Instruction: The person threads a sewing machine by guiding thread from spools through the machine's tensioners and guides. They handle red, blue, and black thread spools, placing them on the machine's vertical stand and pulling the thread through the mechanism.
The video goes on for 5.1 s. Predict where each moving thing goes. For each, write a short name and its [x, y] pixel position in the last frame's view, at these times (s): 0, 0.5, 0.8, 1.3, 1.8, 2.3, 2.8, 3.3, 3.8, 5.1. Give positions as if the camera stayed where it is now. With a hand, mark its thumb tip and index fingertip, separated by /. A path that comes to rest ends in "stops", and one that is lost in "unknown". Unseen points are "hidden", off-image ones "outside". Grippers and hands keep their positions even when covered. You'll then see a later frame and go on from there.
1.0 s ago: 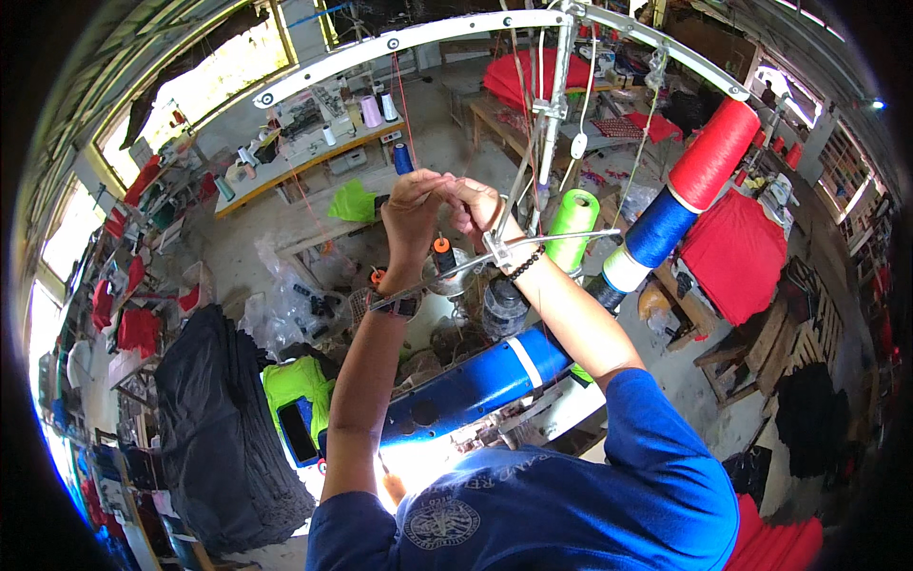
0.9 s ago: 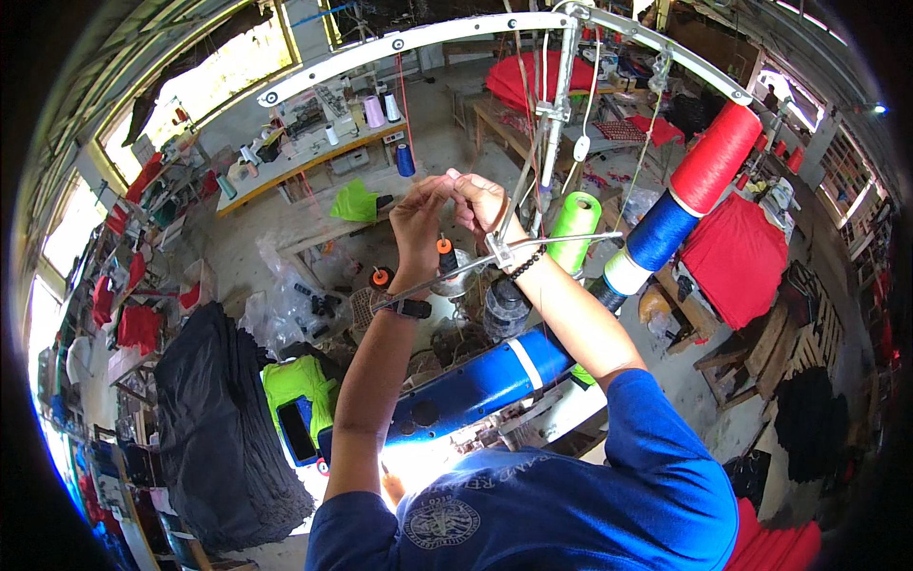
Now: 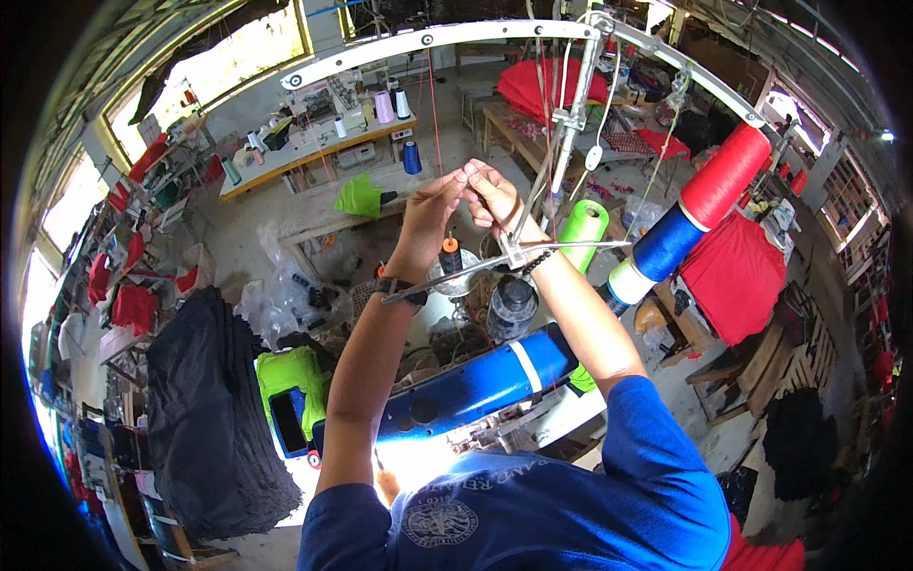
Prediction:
red sewing thread: [435, 117] [434, 117] [423, 109] [425, 109] [432, 118] [424, 109] [422, 103] [419, 113] [415, 119] hidden
left hand: [461, 181]/[470, 176] [453, 172]/[458, 168] [461, 178]/[464, 176] [473, 186]/[476, 181] [471, 186]/[476, 179] [482, 189]/[481, 181] [500, 193]/[497, 171] [484, 200]/[490, 199] [487, 211]/[483, 211] [468, 221]/[479, 202]
right hand: [469, 169]/[470, 161] [464, 233]/[475, 243] [483, 186]/[484, 172] [485, 181]/[488, 174] [492, 184]/[491, 178] [495, 187]/[499, 184] [521, 176]/[512, 177] [552, 169]/[550, 172] [551, 220]/[537, 226] [600, 207]/[595, 201]

